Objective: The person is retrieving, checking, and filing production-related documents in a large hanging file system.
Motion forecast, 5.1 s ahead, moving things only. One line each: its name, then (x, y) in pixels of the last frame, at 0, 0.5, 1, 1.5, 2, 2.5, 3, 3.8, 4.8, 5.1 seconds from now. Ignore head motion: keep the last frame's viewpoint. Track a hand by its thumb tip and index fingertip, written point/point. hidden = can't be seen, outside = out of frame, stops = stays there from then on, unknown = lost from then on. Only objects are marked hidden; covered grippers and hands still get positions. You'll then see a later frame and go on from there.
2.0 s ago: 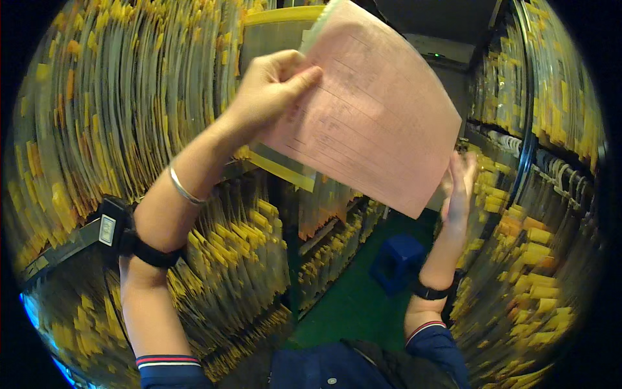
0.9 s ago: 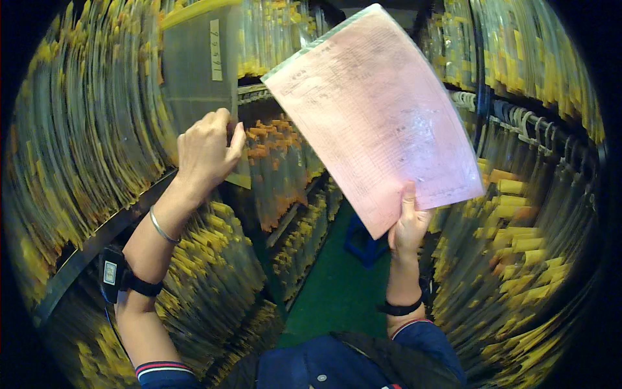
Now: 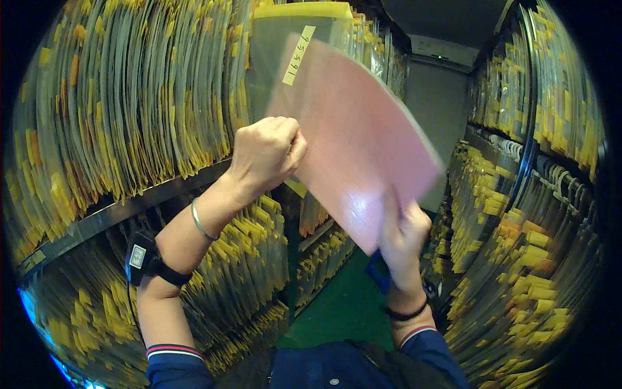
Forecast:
pink production form: (355, 141) (316, 108) (418, 203) (340, 206) (225, 343) hidden hidden hidden hidden hidden
clear sleeve with yellow edges: (296, 83) (322, 90) (390, 171) (299, 185) (218, 355) hidden hidden hidden hidden hidden
left hand: (295, 133)/(284, 139) (322, 186)/(306, 189) (302, 162)/(306, 163) (233, 241)/(233, 245) outside unknown
right hand: (381, 194)/(385, 179) (364, 128)/(363, 128) (449, 243)/(454, 233) (385, 209)/(386, 198) (222, 293)/(208, 307) (89, 368)/(81, 365) unknown

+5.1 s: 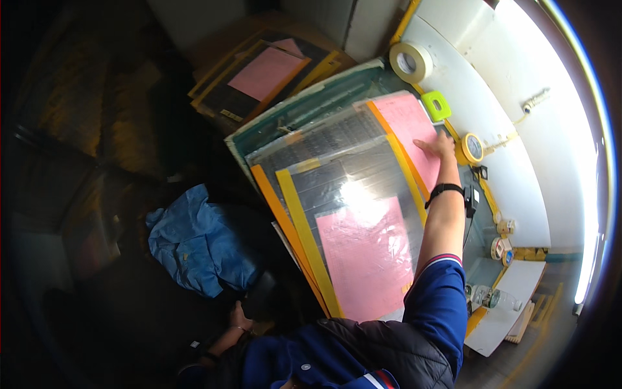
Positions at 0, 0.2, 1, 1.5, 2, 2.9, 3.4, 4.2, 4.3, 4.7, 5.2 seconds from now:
black office chair: (155, 311) (160, 297) (150, 305) (144, 321) stops
stack of pink forms: (410, 134) (412, 133) (440, 112) outside outside outside outside outside outside stops
left hand: (252, 318)/(240, 303) (253, 317)/(240, 301) (255, 312)/(241, 290) outside/(297, 378) outside outside outside outside outside outside outside
right hand: (417, 145)/(444, 134) (419, 145)/(436, 142) (468, 153)/(463, 134) outside/(403, 381) outside/(417, 387) outside outside outside outside outside outside

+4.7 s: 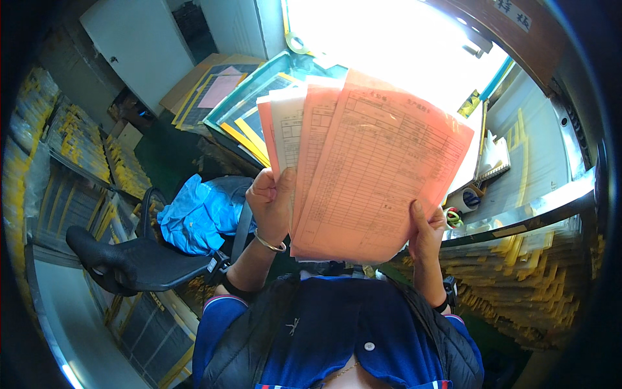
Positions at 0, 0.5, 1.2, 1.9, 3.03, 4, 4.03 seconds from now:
stack of pink forms: (369, 170) (371, 169) (369, 163) (367, 169) (380, 169) (345, 175) (345, 173)
white production form: (287, 131) (304, 142) (302, 136) (332, 134) (321, 130) (225, 133) (212, 130)
left hand: (289, 173)/(291, 179) (276, 168)/(285, 172) (271, 169)/(267, 178) (258, 174)/(259, 179) (306, 173)/(295, 154) (184, 160)/(188, 170) (169, 166)/(174, 175)
right hand: (416, 204)/(417, 195) (417, 202)/(421, 190) (415, 204)/(418, 195) (421, 197)/(420, 189) (417, 196)/(414, 189) (379, 196)/(375, 190) (378, 193)/(374, 187)

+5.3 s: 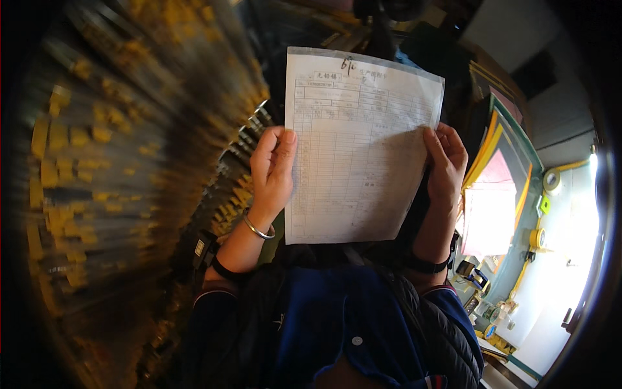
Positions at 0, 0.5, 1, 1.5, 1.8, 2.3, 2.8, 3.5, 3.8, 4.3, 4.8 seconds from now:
white production form: (358, 146) (277, 256) (287, 243) (296, 192) (280, 181) (280, 183) (277, 190) (271, 196) (282, 195) (301, 175) (298, 173)
left hand: (294, 131)/(300, 138) (244, 268)/(244, 266) (248, 290)/(248, 276) (254, 244)/(252, 234) (263, 207)/(261, 202) (246, 198)/(244, 197) (246, 199)/(244, 197) (247, 199)/(245, 196) (252, 200)/(250, 199) (275, 181)/(274, 175) (260, 179)/(257, 170)
right hand: (431, 130)/(431, 123) (346, 210)/(342, 205) (269, 218)/(274, 214) (261, 194)/(257, 190) (258, 179)/(253, 177) (254, 172)/(255, 170) (256, 169)/(257, 164) (253, 171)/(255, 165) (271, 169)/(274, 165) (276, 158)/(275, 156) (279, 154)/(278, 151)

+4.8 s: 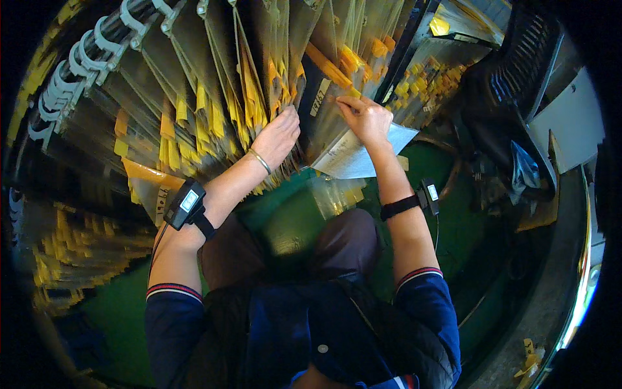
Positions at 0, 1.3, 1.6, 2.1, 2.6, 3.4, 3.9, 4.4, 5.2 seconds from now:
white production form: (360, 154) (361, 161) (360, 163) (345, 175) (374, 153) (374, 151) (351, 159) (326, 176) (295, 211)
clear sleeve with orange edges: hidden hidden hidden hidden hidden hidden hidden (337, 110) (345, 135)
left hand: (287, 136)/(290, 120) (298, 142)/(301, 130) (306, 140)/(322, 129) (304, 142)/(310, 129) (302, 142)/(306, 131) (316, 134)/(329, 121) (304, 139)/(303, 133) (310, 142)/(307, 137) (282, 209)/(280, 207)
right hand: (343, 105)/(343, 100) (344, 111)/(340, 103) (342, 113)/(349, 103) (330, 116)/(343, 105) (337, 118)/(334, 108) (344, 106)/(341, 93) (334, 101)/(342, 95) (338, 125)/(342, 125) (352, 157)/(357, 157)

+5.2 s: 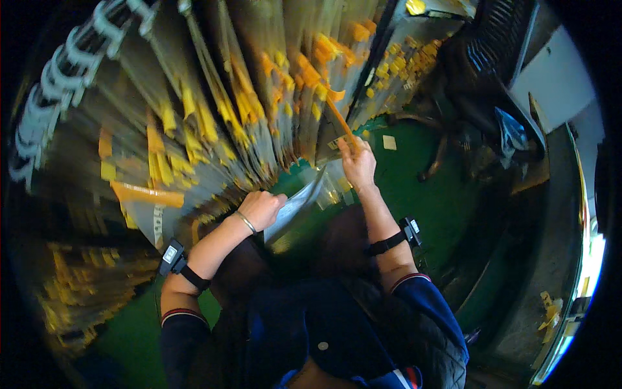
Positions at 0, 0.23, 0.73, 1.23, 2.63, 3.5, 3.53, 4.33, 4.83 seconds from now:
white production form: (294, 206) (320, 203) (392, 229) hidden hidden (567, 242) (566, 244) (582, 211) (574, 207)
clear sleeve with orange edges: (330, 122) (378, 118) hidden hidden hidden hidden hidden hidden (580, 201)
left hand: (281, 206)/(278, 205) (292, 217)/(295, 214) (352, 216)/(363, 211) unknown
right hand: (342, 143)/(347, 141) (450, 129)/(446, 125) unknown

